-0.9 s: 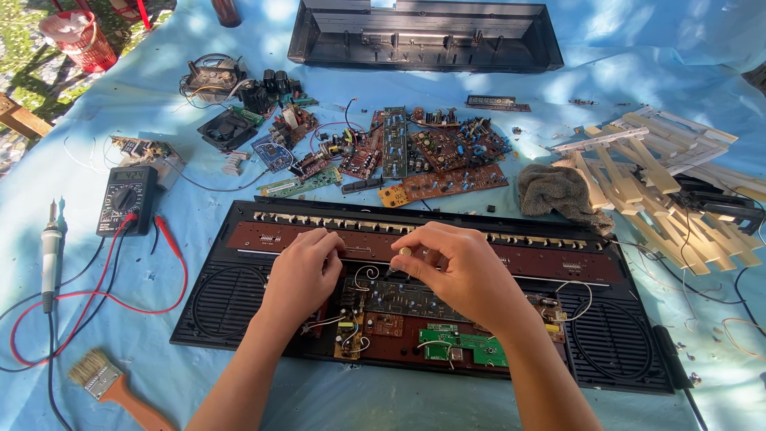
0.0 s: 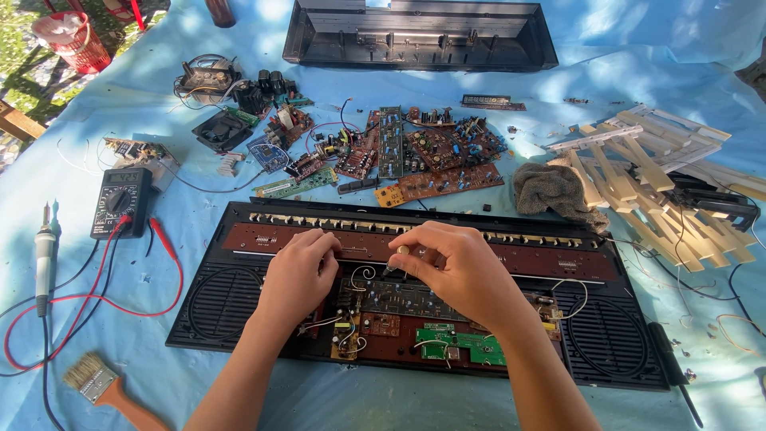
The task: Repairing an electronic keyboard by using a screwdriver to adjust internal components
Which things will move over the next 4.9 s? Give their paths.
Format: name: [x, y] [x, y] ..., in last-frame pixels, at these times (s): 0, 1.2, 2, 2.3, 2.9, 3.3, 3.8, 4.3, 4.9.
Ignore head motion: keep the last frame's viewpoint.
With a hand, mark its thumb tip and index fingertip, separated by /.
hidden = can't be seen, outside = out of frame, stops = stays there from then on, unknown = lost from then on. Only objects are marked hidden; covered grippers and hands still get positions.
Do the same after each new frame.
right hand: [396, 258]/[390, 251] [398, 257]/[398, 245] [404, 252]/[382, 230] [400, 252]/[383, 237] [402, 244]/[387, 226] [393, 249]/[382, 235] [394, 251]/[381, 227] [392, 251]/[383, 243] [386, 259]/[389, 251]

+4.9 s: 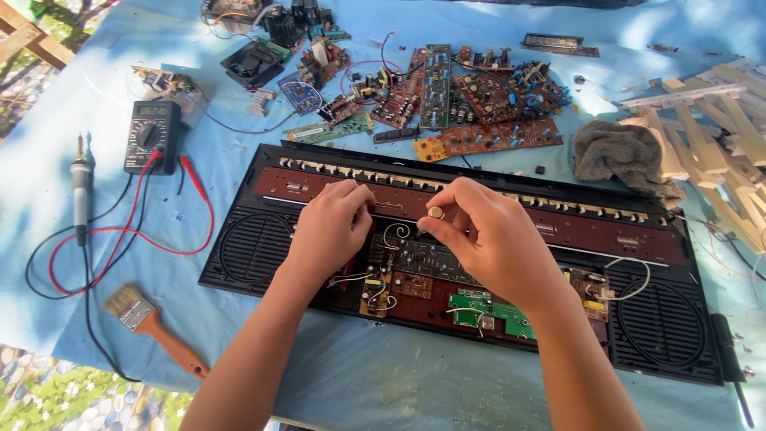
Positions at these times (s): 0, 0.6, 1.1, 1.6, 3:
right hand: [429, 219]/[433, 211] [420, 230]/[414, 219] [427, 237]/[419, 224] [445, 217]/[421, 187] [444, 203]/[432, 190]

